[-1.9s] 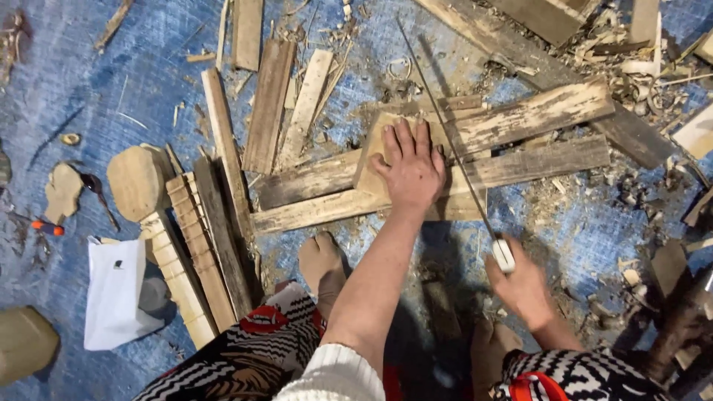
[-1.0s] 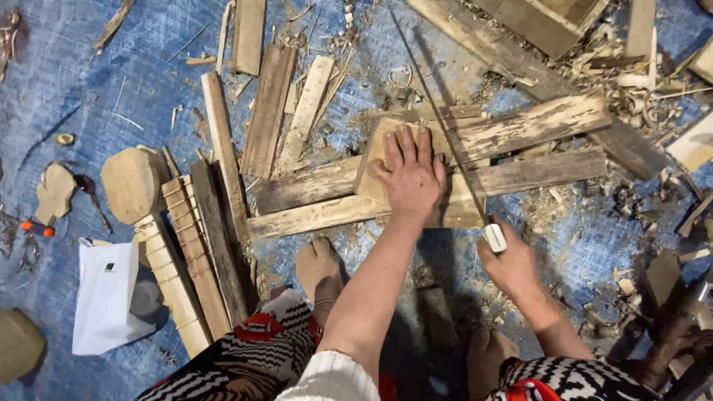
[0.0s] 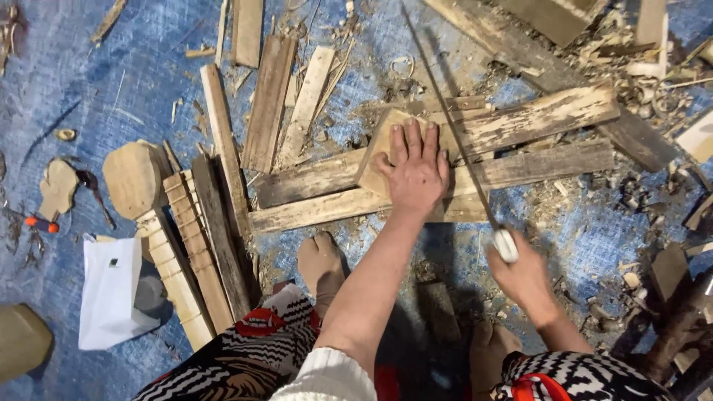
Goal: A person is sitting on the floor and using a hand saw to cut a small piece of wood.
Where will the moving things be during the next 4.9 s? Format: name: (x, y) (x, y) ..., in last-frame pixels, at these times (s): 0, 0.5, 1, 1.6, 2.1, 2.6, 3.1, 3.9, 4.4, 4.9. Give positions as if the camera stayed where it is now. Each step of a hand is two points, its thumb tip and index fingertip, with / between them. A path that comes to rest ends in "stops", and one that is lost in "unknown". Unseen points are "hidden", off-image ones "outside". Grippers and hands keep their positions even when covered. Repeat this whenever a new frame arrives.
hand saw with white handle: (459, 145) (465, 158) (481, 187) (482, 196) (474, 175) (456, 144) (455, 158) (465, 171) (477, 182) (479, 186)
right hand: (483, 251)/(497, 233) (498, 266)/(505, 245) (508, 298)/(519, 275) (503, 301)/(515, 286) (504, 293)/(516, 266) (486, 253)/(493, 230) (488, 263)/(498, 239) (506, 286)/(511, 260) (512, 301)/(522, 270) (516, 307)/(526, 273)

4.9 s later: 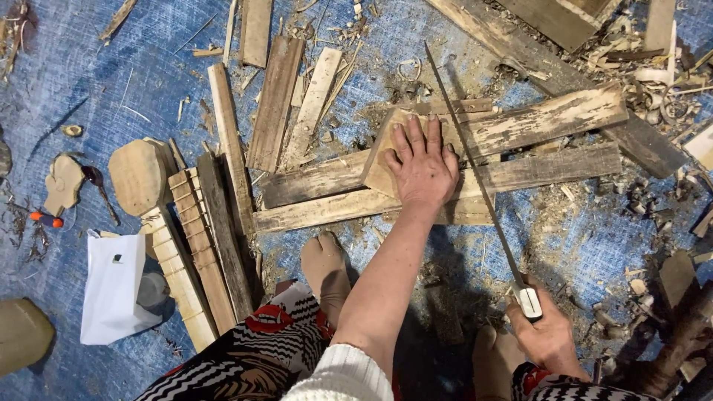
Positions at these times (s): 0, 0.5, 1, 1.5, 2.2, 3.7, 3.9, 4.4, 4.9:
hand saw with white handle: (481, 189) (463, 156) (460, 153) (456, 141) (475, 164) (462, 152) (477, 168) (474, 196) (480, 178)
right hand: (515, 312)/(526, 277) (490, 267)/(502, 241) (487, 262)/(500, 238) (489, 252)/(499, 230) (504, 277)/(514, 251) (491, 261)/(501, 235) (509, 285)/(517, 258) (506, 305)/(514, 276) (524, 298)/(526, 277)

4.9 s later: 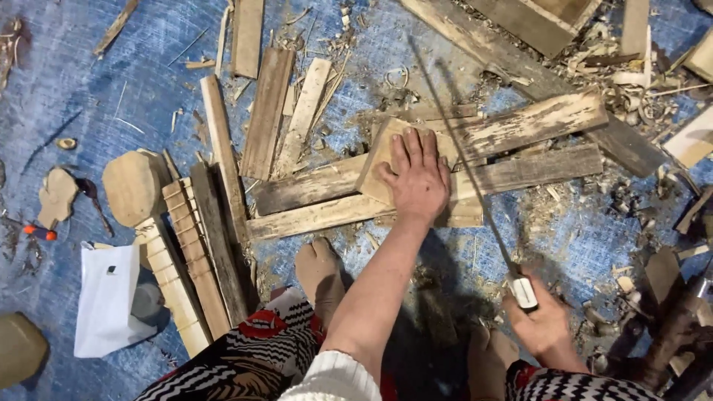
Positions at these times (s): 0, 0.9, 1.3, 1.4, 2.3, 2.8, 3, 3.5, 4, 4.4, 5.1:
hand saw with white handle: (471, 180) (465, 157) (458, 139) (460, 144) (458, 129) (462, 149) (458, 141) (456, 120) (460, 119) (468, 135) (447, 129)
left hand: (444, 161)/(427, 132) (443, 160)/(433, 131) (445, 159)/(437, 131) (444, 157)/(435, 130) (445, 160)/(434, 131) (448, 157)/(439, 130) (443, 152)/(438, 128) (443, 150)/(437, 127) (383, 218)/(355, 148) (374, 215)/(354, 148) (445, 160)/(432, 135)
right hand: (516, 298)/(517, 277) (493, 269)/(505, 246) (483, 252)/(497, 231) (484, 261)/(499, 240) (489, 254)/(498, 232) (490, 261)/(503, 236) (487, 256)/(499, 233) (480, 235)/(490, 215) (485, 225)/(497, 201) (490, 238)/(501, 213) (468, 228)/(478, 204)

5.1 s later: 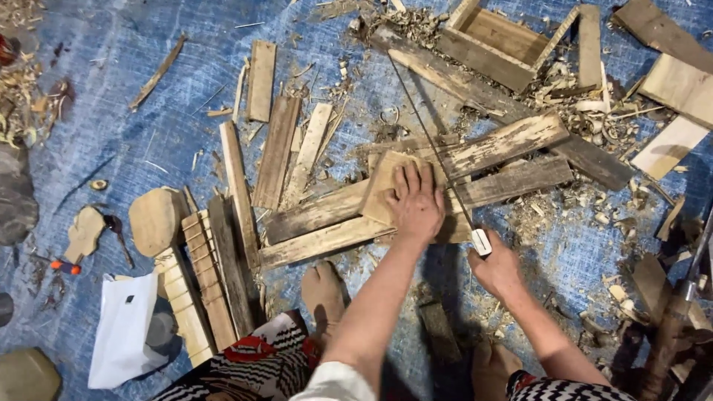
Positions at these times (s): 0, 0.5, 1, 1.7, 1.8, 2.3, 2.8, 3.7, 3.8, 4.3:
hand saw with white handle: (440, 163) (464, 198) (455, 198) (456, 183) (453, 179) (474, 213) (457, 184) (466, 213) (460, 193) (475, 195)
left hand: (439, 189)/(426, 169) (437, 178)/(422, 156) (433, 179)/(417, 156) (434, 179)/(423, 155) (435, 179)/(424, 154) (436, 174)/(422, 150) (436, 178)/(420, 152) (433, 170)/(417, 147) (434, 171)/(417, 148) (428, 174)/(410, 150)
right hand: (467, 254)/(476, 231) (497, 300)/(506, 271) (495, 300)/(500, 271) (488, 278)/(497, 255) (484, 274)/(495, 252) (501, 312)/(514, 288) (491, 284)/(498, 255) (495, 299)/(502, 269) (496, 306)/(502, 275) (507, 309)/(510, 285)

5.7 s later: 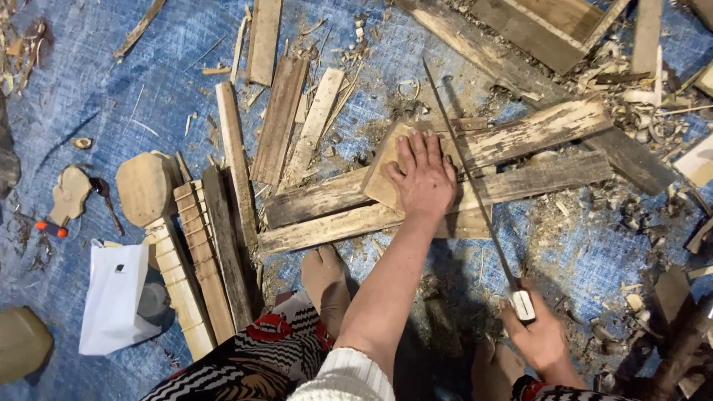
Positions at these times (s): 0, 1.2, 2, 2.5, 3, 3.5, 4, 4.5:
hand saw with white handle: (477, 195) (460, 149) (481, 214) (484, 167) (486, 199) (487, 200) (475, 166) (470, 149)
left hand: (444, 162)/(431, 136) (452, 166)/(436, 139) (451, 161)/(435, 134) (456, 163)/(441, 138) (457, 164)/(442, 136) stops
right hand: (499, 301)/(511, 278) (493, 263)/(502, 242) (511, 322)/(520, 293) (511, 286)/(520, 258) (516, 317)/(524, 291) (517, 321)/(529, 289) (505, 285)/(518, 258) (490, 264)/(503, 244)

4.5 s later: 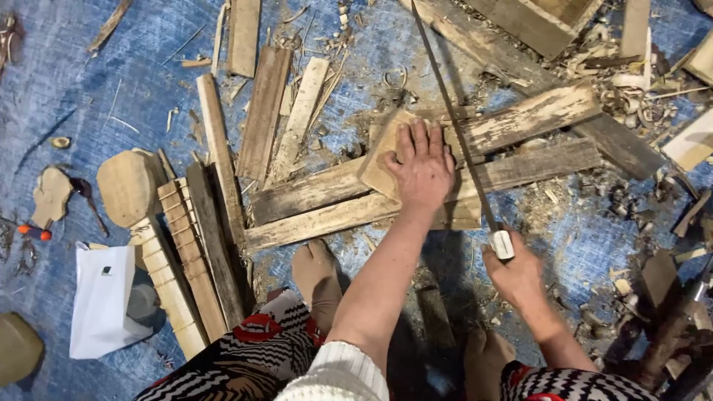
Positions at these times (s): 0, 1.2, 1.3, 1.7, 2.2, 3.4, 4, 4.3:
hand saw with white handle: (461, 137) (464, 141) (472, 175) (460, 123) (481, 191) (496, 138) (513, 180) (512, 186)
small flat squarish wood piece: (408, 156) (411, 157) (411, 158) (413, 155) (415, 153) (410, 156) (415, 143) (432, 150)
left hand: (447, 152)/(437, 127) (448, 151)/(436, 125) (449, 152)/(439, 125) (449, 150)/(440, 124) (453, 146)/(441, 118) (444, 148)/(430, 120) (409, 185)/(395, 189) (402, 184)/(397, 175)
right hand: (485, 254)/(498, 232) (494, 260)/(505, 232) (501, 285)/(511, 258) (490, 246)/(499, 220) (506, 315)/(517, 284) (510, 254)/(524, 223) (513, 307)/(535, 280) (515, 316)/(533, 286)

